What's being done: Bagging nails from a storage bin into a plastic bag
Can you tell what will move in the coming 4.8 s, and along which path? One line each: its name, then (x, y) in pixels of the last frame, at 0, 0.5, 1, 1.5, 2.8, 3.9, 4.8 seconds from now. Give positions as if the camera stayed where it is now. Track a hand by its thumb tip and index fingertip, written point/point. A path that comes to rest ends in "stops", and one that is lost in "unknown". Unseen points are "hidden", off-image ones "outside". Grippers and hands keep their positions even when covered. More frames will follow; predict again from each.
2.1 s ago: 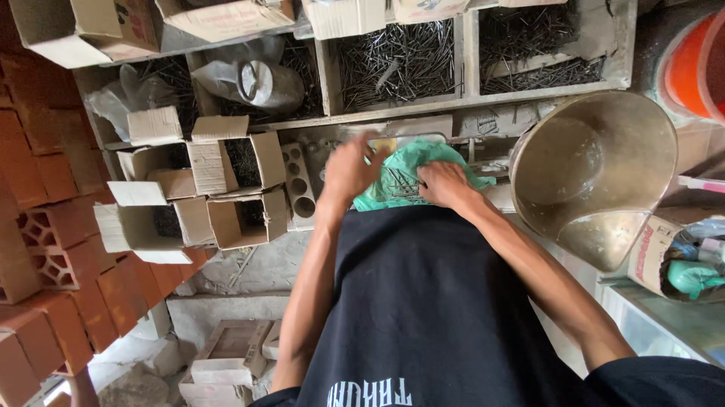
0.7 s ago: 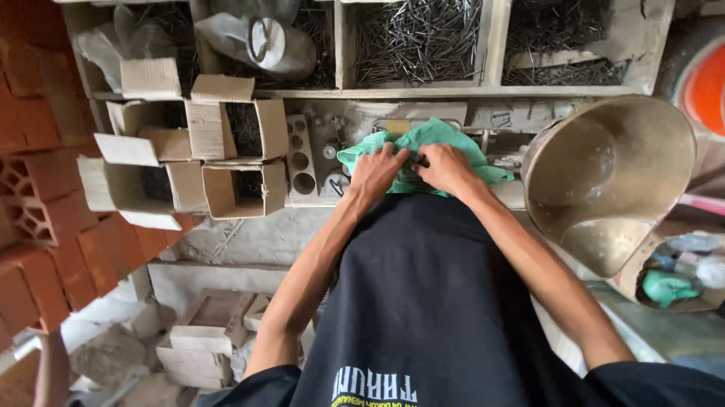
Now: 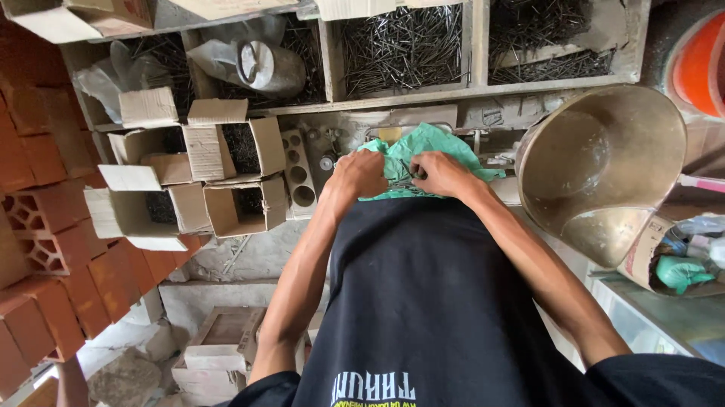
left hand: (380, 179)/(373, 179) (388, 181)/(388, 177) (391, 182)/(384, 183) (386, 183)/(385, 184) (372, 184)/(371, 177) (381, 191)/(378, 194) (398, 182)/(403, 177)
right hand: (415, 182)/(416, 176) (407, 172)/(415, 171) (413, 156)/(418, 143) (422, 188)/(420, 173) (413, 83)/(450, 26) (429, 194)/(434, 186) (432, 193)/(431, 179)

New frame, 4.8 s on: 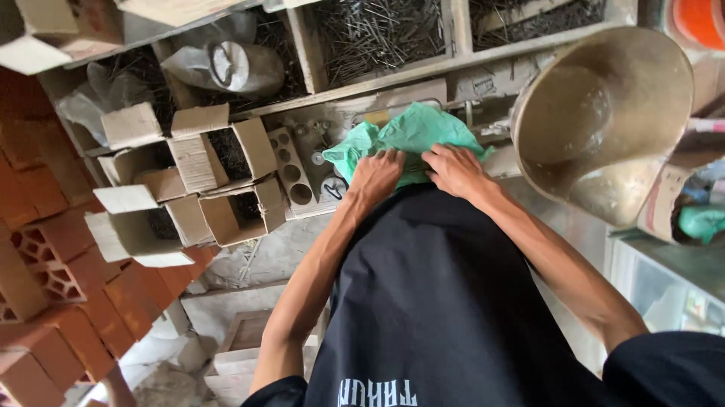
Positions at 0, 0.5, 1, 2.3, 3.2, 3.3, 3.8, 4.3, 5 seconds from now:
green plastic bag: (410, 140) (410, 139) (409, 140) (397, 153) stops
bunch of metal nails: hidden hidden hidden hidden (377, 32) (376, 30) (389, 33) (383, 23) (390, 16)
left hand: (391, 168)/(396, 163) (392, 165)/(391, 162) (397, 167)/(400, 165) (349, 67)/(341, 51) (387, 35)/(350, 14) (388, 37)/(349, 8) (398, 52)/(380, 21) (376, 21)/(361, 22) (393, 3)/(378, 11)
right hand: (427, 175)/(425, 161) (427, 177)/(425, 161) (426, 180)/(425, 161) (416, 50)/(429, 36) (375, 2)/(387, 15) outside/(386, 15) outside/(391, 12) (381, 15)/(385, 19) outside

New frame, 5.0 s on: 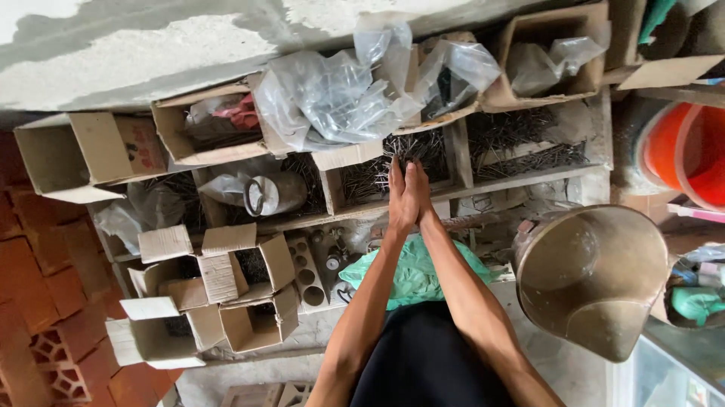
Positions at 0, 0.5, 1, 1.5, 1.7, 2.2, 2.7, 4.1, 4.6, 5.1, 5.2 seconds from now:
bunch of metal nails: (406, 158) (404, 177) (417, 254) stops
left hand: (411, 163)/(396, 155) (454, 195)/(413, 174) (479, 294)/(424, 269) (452, 285)/(416, 264) (445, 282)/(415, 261) (437, 288)/(419, 266) (413, 305)/(389, 300) (390, 274)/(388, 266) (389, 295)/(384, 294) (379, 273)/(371, 265) (374, 266)/(367, 258)
right hand: (423, 144)/(422, 138) (465, 197)/(459, 185) (464, 268)/(459, 256) (466, 283)/(463, 272) (464, 286)/(462, 276) (426, 271)/(427, 260) (435, 273)/(436, 260) (411, 253)/(410, 245) (412, 236)/(416, 216) (421, 265)/(417, 255) (420, 270)/(416, 261)

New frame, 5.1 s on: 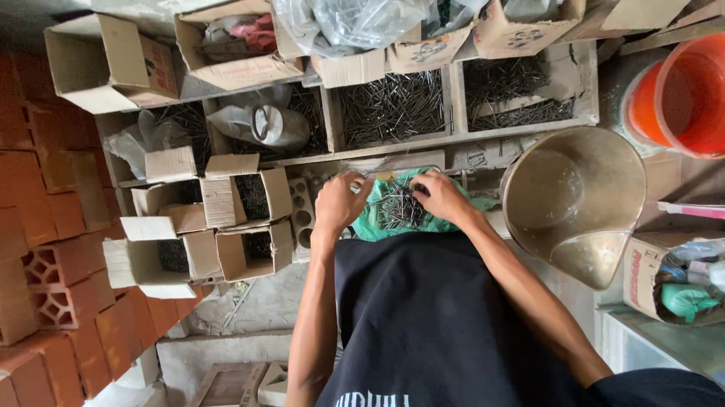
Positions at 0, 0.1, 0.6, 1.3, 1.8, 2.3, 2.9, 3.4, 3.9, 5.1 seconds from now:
left hand: (375, 185)/(368, 185) (370, 183)/(364, 181) (365, 172)/(366, 170) (397, 170)/(393, 180) (394, 159)/(394, 167) (371, 157)/(380, 166) (401, 140)/(393, 165) (403, 143)/(397, 160) (399, 140)/(397, 152) (375, 135)/(377, 151)
right hand: (415, 196)/(411, 188) (413, 200)/(410, 192) (425, 129)/(444, 105) (404, 165)/(411, 174) (403, 172)/(407, 181) (393, 169)/(397, 181) (403, 173)/(410, 185) (405, 163)/(412, 173) (408, 174)/(410, 177) (431, 142)/(429, 156)

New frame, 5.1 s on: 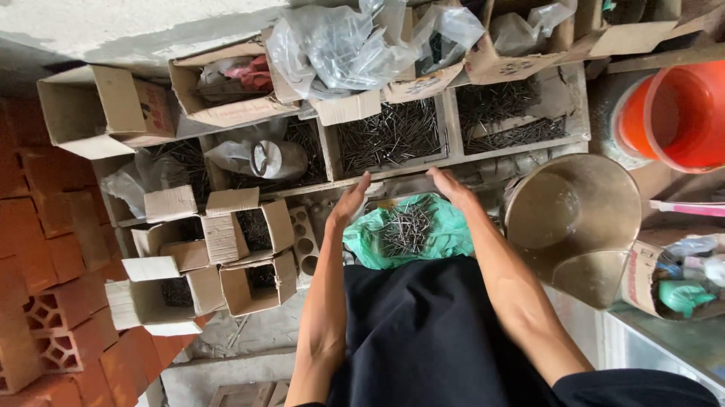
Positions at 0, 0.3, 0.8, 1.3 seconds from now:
left hand: (372, 171)/(374, 182) (378, 179)/(369, 183) (394, 233)/(395, 220) (389, 236)/(386, 236)
right hand: (427, 171)/(425, 182) (434, 180)/(433, 187) (415, 219)/(410, 208) (414, 211)/(413, 209)

